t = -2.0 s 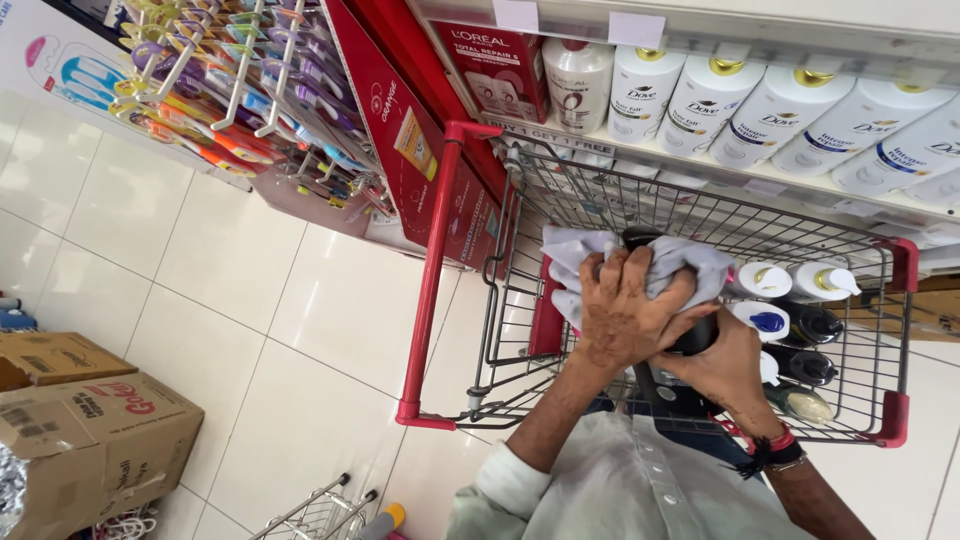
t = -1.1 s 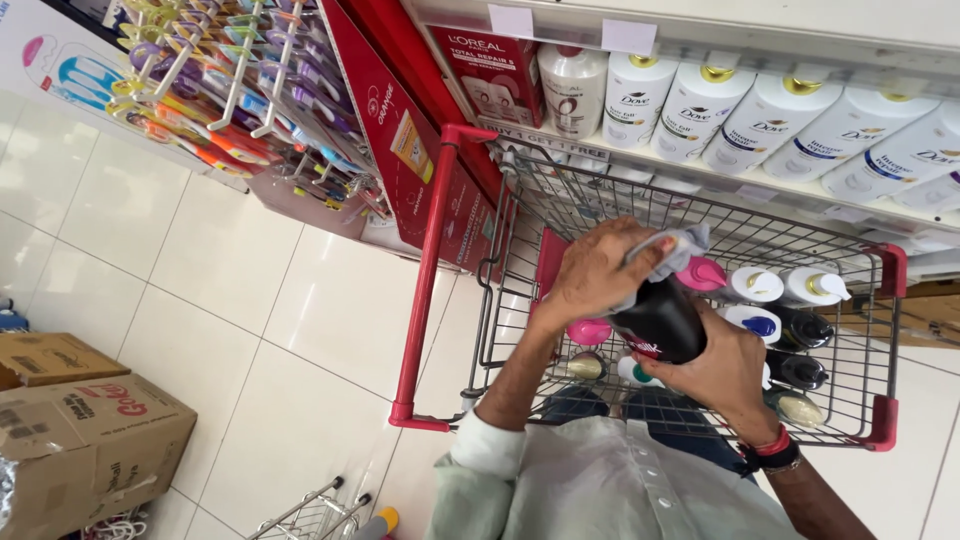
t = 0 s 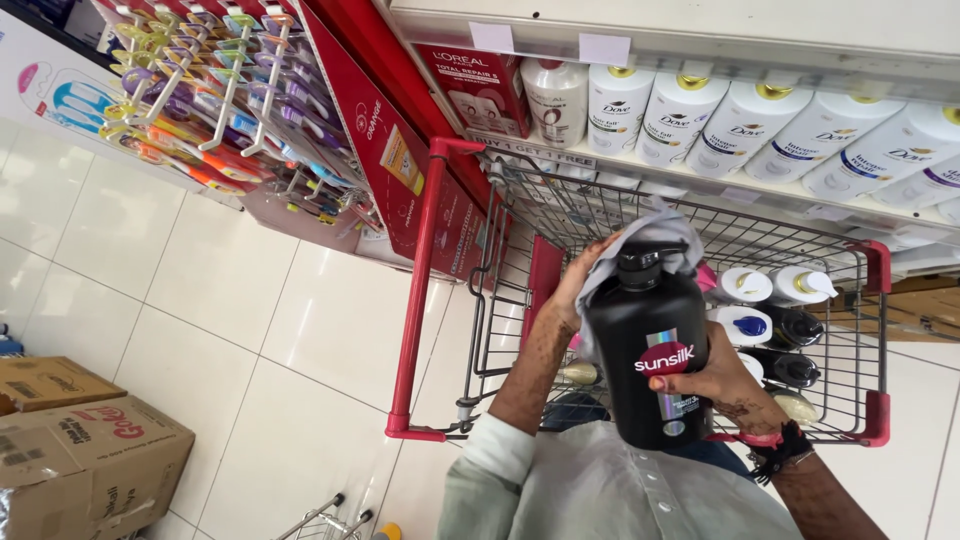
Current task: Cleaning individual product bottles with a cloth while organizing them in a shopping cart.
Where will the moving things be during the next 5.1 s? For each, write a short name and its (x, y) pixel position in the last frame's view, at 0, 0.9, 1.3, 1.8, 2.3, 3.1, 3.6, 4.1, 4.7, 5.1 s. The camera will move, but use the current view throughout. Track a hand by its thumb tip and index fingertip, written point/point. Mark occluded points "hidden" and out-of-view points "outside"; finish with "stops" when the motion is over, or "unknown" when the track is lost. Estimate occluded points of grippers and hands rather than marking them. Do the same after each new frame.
grey cloth: (638, 247) (665, 356) (603, 319) (619, 337) (604, 245) (649, 250) (598, 274) (643, 277) (630, 379) (636, 381)
large black Sunsilk pump bottle: (650, 348) (717, 286) (726, 307) (707, 307) (663, 319) (637, 344) (654, 328) (677, 325) (688, 293) (653, 287)
left hand: (595, 241)/(628, 235) (706, 402)/(701, 384) (582, 339)/(594, 319) (613, 294)/(629, 294) (613, 275)/(611, 244) (561, 217)/(634, 237) (626, 298)/(593, 268) (696, 304)/(664, 278) (599, 300)/(633, 309) (593, 303)/(622, 311)
right hand: (652, 385)/(653, 345) (768, 288)/(741, 282) (799, 319)/(750, 280) (774, 307)/(748, 300) (655, 338)/(673, 315) (655, 338)/(651, 328) (642, 327)/(655, 312) (666, 325)/(684, 324) (691, 302)/(700, 296) (640, 322)/(663, 285)

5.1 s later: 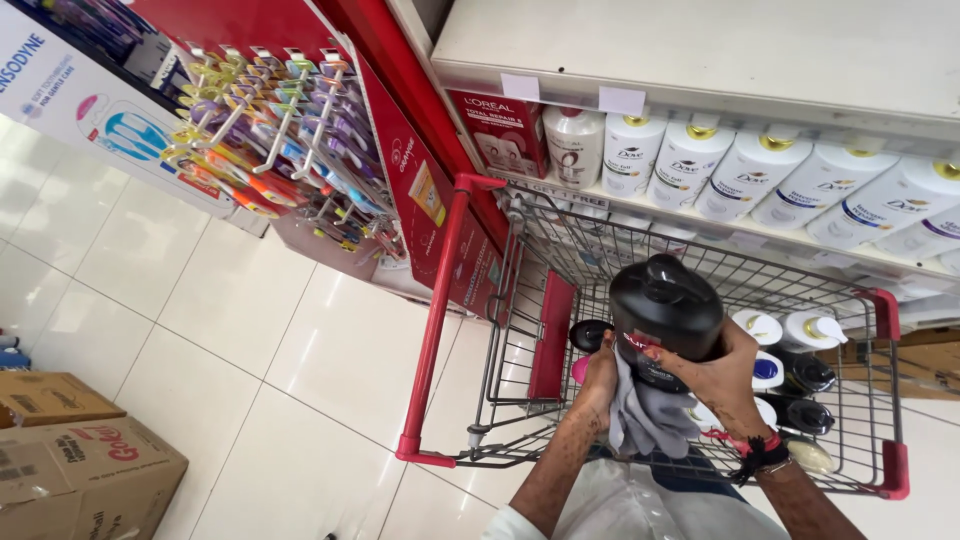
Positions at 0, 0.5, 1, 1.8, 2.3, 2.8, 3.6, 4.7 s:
grey cloth: (648, 413) (605, 373) (533, 320) hidden hidden hidden hidden hidden
large black Sunsilk pump bottle: (665, 318) (601, 209) (551, 64) (535, 20) (510, 5) (506, 4) outside outside
left hand: (606, 333)/(634, 342) (574, 324)/(604, 319) (506, 335)/(517, 324) (527, 116)/(473, 78) (506, 51)/(488, 36) (502, 48)/(477, 29) (498, 32)/(476, 12) (500, 24)/(464, 10)
right hand: (653, 352)/(675, 316) (602, 251)/(622, 200) (553, 104)/(565, 77) (545, 41)/(552, 32) (517, 25)/(521, 10) (507, 3)/outside (510, 55)/(540, 1) (507, 53)/outside

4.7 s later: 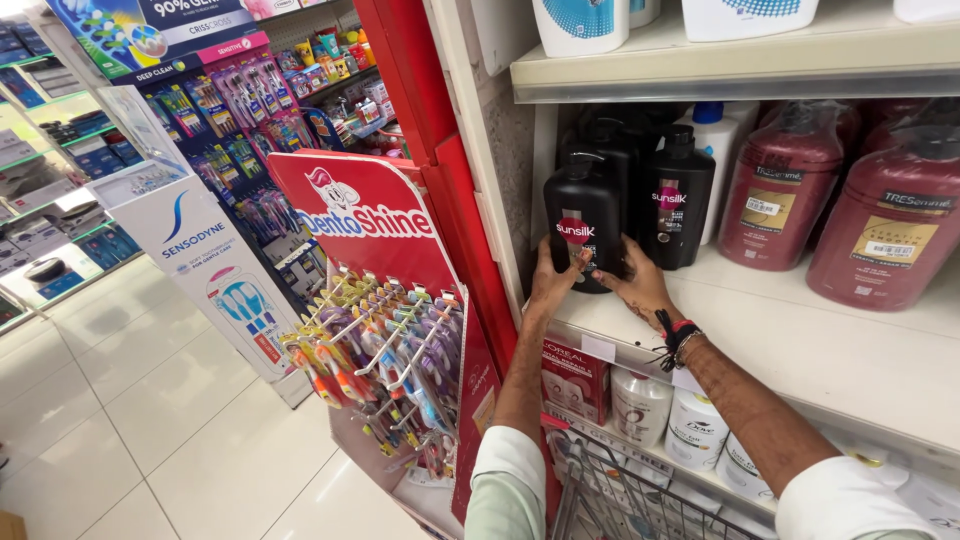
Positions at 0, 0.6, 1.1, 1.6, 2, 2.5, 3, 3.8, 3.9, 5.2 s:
grey cloth: hidden outside outside (671, 513) (669, 512) (672, 508) (711, 508) (748, 537) (738, 534) outside
large black Sunsilk pump bottle: hidden outside outside outside (705, 535) (703, 534) outside outside outside outside
left hand: (589, 253)/(552, 231) (619, 376)/(590, 338) (686, 511)/(678, 489) outside/(673, 516) outside/(672, 515) outside/(688, 531) (720, 535)/(702, 522) outside/(716, 533) outside (729, 515)/(733, 481)
right hand: (594, 275)/(616, 231) (636, 343)/(648, 286) (752, 454)/(741, 447) outside/(713, 522) outside/(687, 529) outside outside/(722, 530) outside outside outside

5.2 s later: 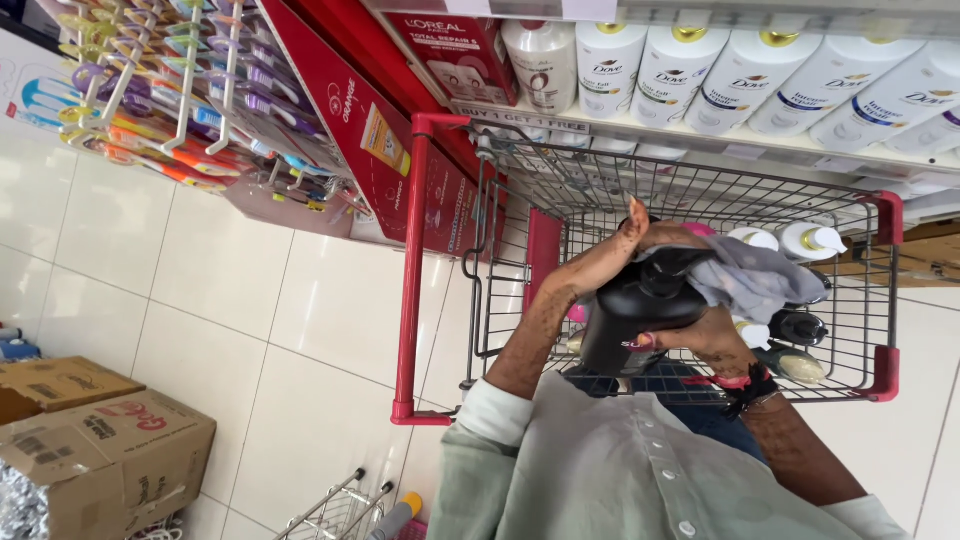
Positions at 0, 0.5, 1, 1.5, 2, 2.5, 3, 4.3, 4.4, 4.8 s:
grey cloth: (753, 278) (659, 202) (602, 237) (647, 243) (639, 280) (574, 311) (646, 344) (585, 348) stops
large black Sunsilk pump bottle: (642, 312) (688, 278) (667, 323) (684, 291) (727, 243) (703, 275) (711, 260) (617, 219) (593, 207) (512, 115)
left hand: (628, 220)/(638, 198) (658, 288)/(662, 244) (730, 278)/(739, 244) (618, 239)/(654, 236) (698, 334)/(692, 301) (639, 251)/(647, 233) (588, 256)/(650, 259) (635, 251)/(606, 214) (605, 234)/(574, 199) (541, 156)/(499, 114)
right hand: (646, 342)/(638, 299) (658, 304)/(680, 251) (663, 286)/(677, 261) (667, 313)/(689, 248) (729, 249)/(731, 219) (748, 259)/(727, 244) (718, 280)/(740, 218) (644, 260)/(675, 197) (612, 270)/(654, 192) (552, 187)/(582, 91)

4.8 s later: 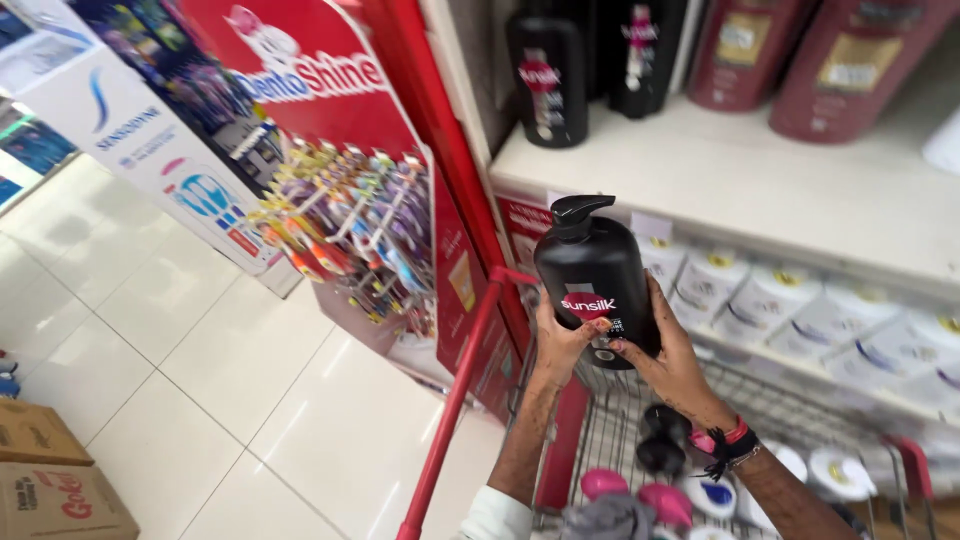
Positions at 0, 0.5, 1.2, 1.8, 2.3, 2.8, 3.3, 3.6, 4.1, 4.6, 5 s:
grey cloth: (607, 519) (607, 519) (607, 519) (607, 519) (607, 519) (607, 519) (607, 519) (607, 519) (623, 507) (630, 492) (617, 473)
large black Sunsilk pump bottle: (594, 285) (601, 138) (617, 116) (618, 120) (614, 132) (607, 111) hidden hidden hidden hidden hidden
slimmer black Sunsilk pump bottle: (660, 456) (660, 456) (660, 456) (660, 456) (660, 456) (660, 456) (660, 456) (660, 456) (660, 456) (653, 417) (649, 422)
left hand: (609, 318)/(577, 275) (606, 180)/(561, 126) (622, 151)/(589, 104) (620, 161)/(575, 119) (608, 174)/(570, 153) (571, 241)/(558, 229) (593, 334)/(590, 326) (615, 393)/(610, 383) (645, 520)/(620, 467) (626, 492)/(625, 465) (619, 467)/(612, 448)
right hand: (614, 344)/(649, 273) (606, 202)/(651, 137) (612, 178)/(657, 125) (610, 183)/(653, 129) (607, 196)/(643, 154) (629, 256)/(643, 222) (694, 359)/(682, 342) (693, 403)/(687, 383) (668, 448)/(663, 409) (664, 448)/(659, 412) (656, 456)/(663, 419)

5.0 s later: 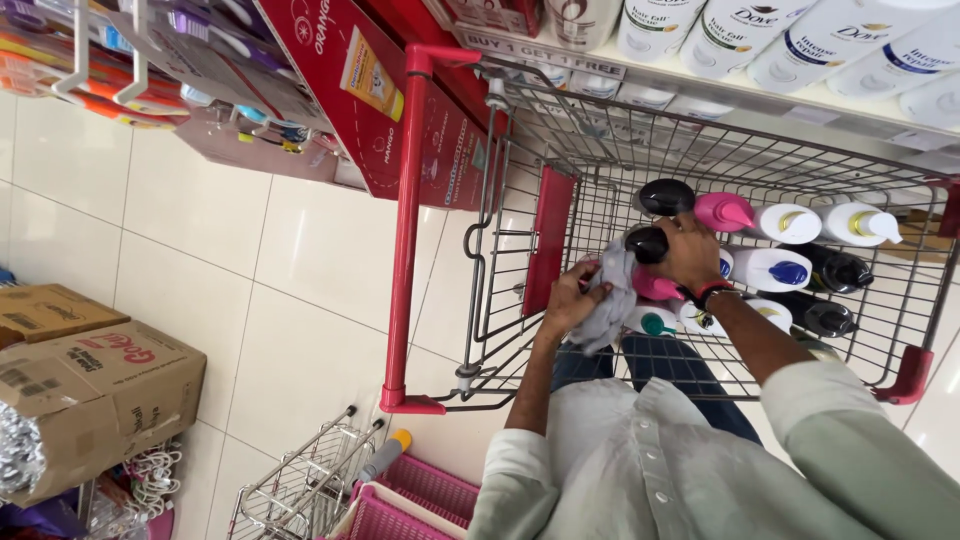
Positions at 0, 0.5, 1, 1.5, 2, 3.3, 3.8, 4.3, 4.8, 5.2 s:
grey cloth: (606, 294) (620, 248) (641, 254) (618, 226) (656, 225) (669, 191) (683, 171) (677, 188) (734, 201) (651, 260)
slimmer black Sunsilk pump bottle: (650, 245) (662, 264) (680, 311) (665, 289) (709, 281) (728, 286) (682, 295) (703, 290) (728, 295) (722, 289)
left hand: (609, 289)/(599, 270) (622, 245)/(614, 221) (679, 283)/(664, 200) (648, 239)/(624, 193) (691, 252)/(640, 207) (669, 218)/(655, 199) (625, 189)/(654, 189) (641, 186)/(675, 184) (740, 220)/(730, 160) (694, 181)/(703, 182)
right hand: (647, 268)/(656, 227) (651, 282)/(684, 230) (687, 268)/(732, 207) (640, 320)/(692, 233) (654, 302)/(709, 264) (674, 301)/(699, 269) (674, 325)/(687, 276) (679, 310)/(685, 289) (652, 311)/(711, 261) (666, 319)/(709, 261)

